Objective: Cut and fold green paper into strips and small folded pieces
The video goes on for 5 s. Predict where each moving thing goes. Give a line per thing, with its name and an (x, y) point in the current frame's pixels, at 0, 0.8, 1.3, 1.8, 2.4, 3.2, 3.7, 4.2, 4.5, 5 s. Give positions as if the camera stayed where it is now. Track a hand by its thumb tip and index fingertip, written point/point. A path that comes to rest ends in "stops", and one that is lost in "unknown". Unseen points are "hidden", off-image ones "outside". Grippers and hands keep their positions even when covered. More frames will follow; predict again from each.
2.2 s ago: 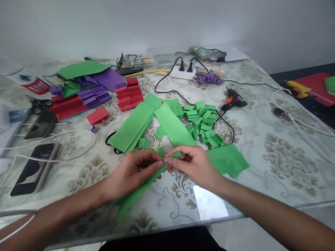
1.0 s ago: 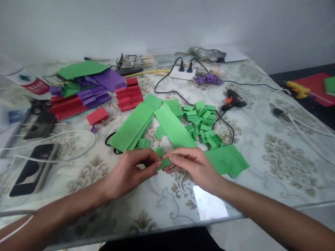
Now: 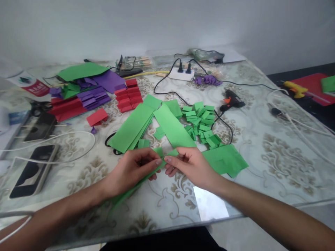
green paper strip: (148, 176) (149, 173) (150, 174) (150, 176) (148, 177) (150, 174) (155, 169) (157, 167) (158, 168) (164, 158)
right hand: (162, 159)/(172, 165) (162, 162)/(164, 162) (162, 164)/(163, 167) (161, 163)/(165, 161) (172, 148)/(172, 149) (170, 147)/(170, 150) (164, 156)/(171, 162) (164, 156)/(171, 162) (162, 160)/(167, 166) (165, 154)/(172, 160)

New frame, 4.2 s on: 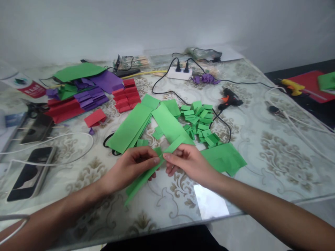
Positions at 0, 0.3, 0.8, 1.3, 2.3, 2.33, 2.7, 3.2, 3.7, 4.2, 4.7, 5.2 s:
green paper strip: (156, 167) (157, 168) (162, 158) (164, 155) (169, 153) (169, 153) (169, 153) stops
left hand: (161, 159)/(158, 166) (161, 160)/(159, 167) (160, 159)/(157, 166) (157, 160)/(162, 154) (159, 160)/(161, 156) (159, 160)/(161, 156) (159, 159)/(160, 161) (159, 160)/(158, 163) stops
right hand: (162, 156)/(170, 162) (160, 160)/(166, 166) (163, 154)/(171, 160) (164, 152)/(168, 160) (161, 157)/(162, 164) (162, 157)/(162, 164) (161, 159)/(163, 164) (160, 161)/(162, 165) (160, 164)/(161, 161) (160, 162)/(161, 159) stops

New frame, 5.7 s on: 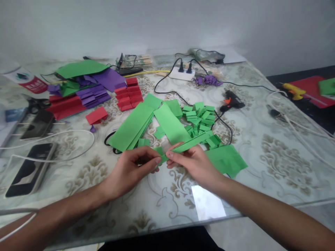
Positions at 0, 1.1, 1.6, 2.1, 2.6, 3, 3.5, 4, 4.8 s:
green paper strip: (179, 149) (180, 148) (183, 144) (185, 143) (189, 140) (188, 138) (190, 137) stops
right hand: (165, 154)/(166, 156) (163, 155)/(164, 165) (165, 151)/(166, 161) (163, 155)/(166, 165) (166, 151)/(169, 160) (166, 153)/(171, 159) stops

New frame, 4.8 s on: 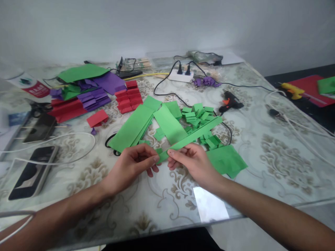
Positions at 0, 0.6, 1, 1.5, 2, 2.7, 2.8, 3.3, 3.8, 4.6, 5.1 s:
green paper strip: (190, 138) (189, 138) (190, 138) (191, 137) (188, 140) (183, 139) (183, 140) (175, 147) (177, 148) (170, 154) (169, 154)
right hand: (167, 151)/(170, 158) (167, 150)/(170, 157) (168, 149)/(171, 156) (169, 147)/(172, 156) (166, 152)/(169, 159) (170, 146)/(177, 156) (167, 149)/(176, 160) (160, 158)/(172, 165) (162, 158)/(175, 166) stops

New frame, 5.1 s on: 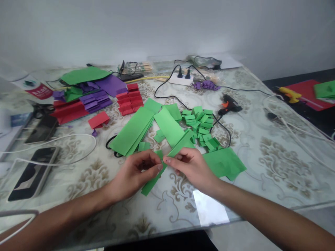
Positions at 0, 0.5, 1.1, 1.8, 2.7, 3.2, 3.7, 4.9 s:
green paper strip: (169, 156) (166, 161) (165, 166) (159, 173) (161, 169) (163, 174) (164, 174) (165, 171)
left hand: (164, 164)/(160, 170) (163, 166)/(158, 172) (163, 167)/(158, 173) (161, 163)/(158, 170) (164, 162)/(160, 162) (165, 169)/(155, 165) (167, 172)/(163, 166) (162, 178)/(169, 170)
right hand: (161, 161)/(176, 168) (159, 165)/(175, 168) (160, 163)/(176, 169) (161, 161)/(168, 167) (163, 164)/(166, 161) (160, 165)/(174, 164) (160, 166)/(168, 162) (164, 159)/(167, 161)

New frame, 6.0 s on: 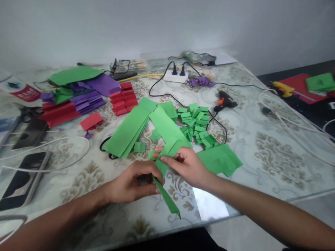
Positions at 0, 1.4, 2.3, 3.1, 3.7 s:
green paper strip: (161, 167) (158, 154) (158, 155) (158, 173) (159, 173)
left hand: (163, 191)/(162, 186) (153, 159)/(152, 166) (154, 159)/(152, 161) (155, 163)/(156, 157) (156, 164)/(156, 158)
right hand: (159, 158)/(155, 156) (164, 152)/(173, 162) (166, 150)/(174, 162) (157, 165)/(161, 158) (158, 162)/(162, 157)

